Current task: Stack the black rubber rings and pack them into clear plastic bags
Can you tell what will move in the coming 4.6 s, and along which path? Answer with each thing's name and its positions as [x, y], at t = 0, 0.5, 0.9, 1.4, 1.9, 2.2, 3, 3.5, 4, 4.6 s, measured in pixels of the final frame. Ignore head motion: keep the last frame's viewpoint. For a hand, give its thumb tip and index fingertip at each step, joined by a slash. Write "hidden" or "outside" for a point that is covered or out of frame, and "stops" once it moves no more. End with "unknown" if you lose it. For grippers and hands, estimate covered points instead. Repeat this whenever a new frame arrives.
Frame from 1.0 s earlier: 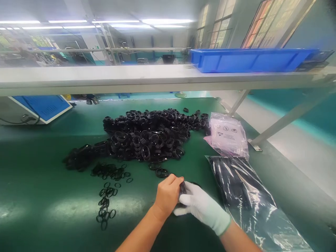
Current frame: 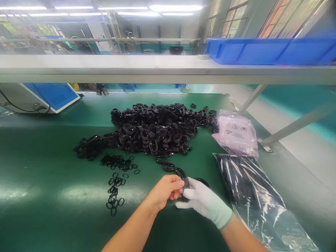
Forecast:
bunch of black rubber rings: [185, 188] [181, 187] [180, 187] [184, 188] [181, 192] [182, 191] [179, 191] [182, 193] [169, 193] [187, 192]
small stack of black rubber rings: [203, 183] [203, 183] [203, 183] [203, 183] [203, 183] [203, 183] [203, 183] [203, 183] [203, 183] [194, 191]
left hand: [185, 183]/[181, 188] [174, 184]/[183, 179] [177, 181]/[181, 175] [175, 182]/[178, 179] [176, 184]/[182, 178] [177, 186]/[178, 185] [173, 184]/[182, 182] [174, 186]/[183, 183] [164, 188]/[170, 185] [189, 207]/[186, 182]
right hand: [185, 192]/[179, 184] [181, 196]/[177, 187] [187, 180]/[178, 183] [191, 191]/[182, 183] [185, 199]/[177, 187] [186, 202]/[178, 187] [181, 199]/[176, 187] [181, 190]/[175, 188] [208, 182]/[206, 172] [193, 193]/[190, 187]

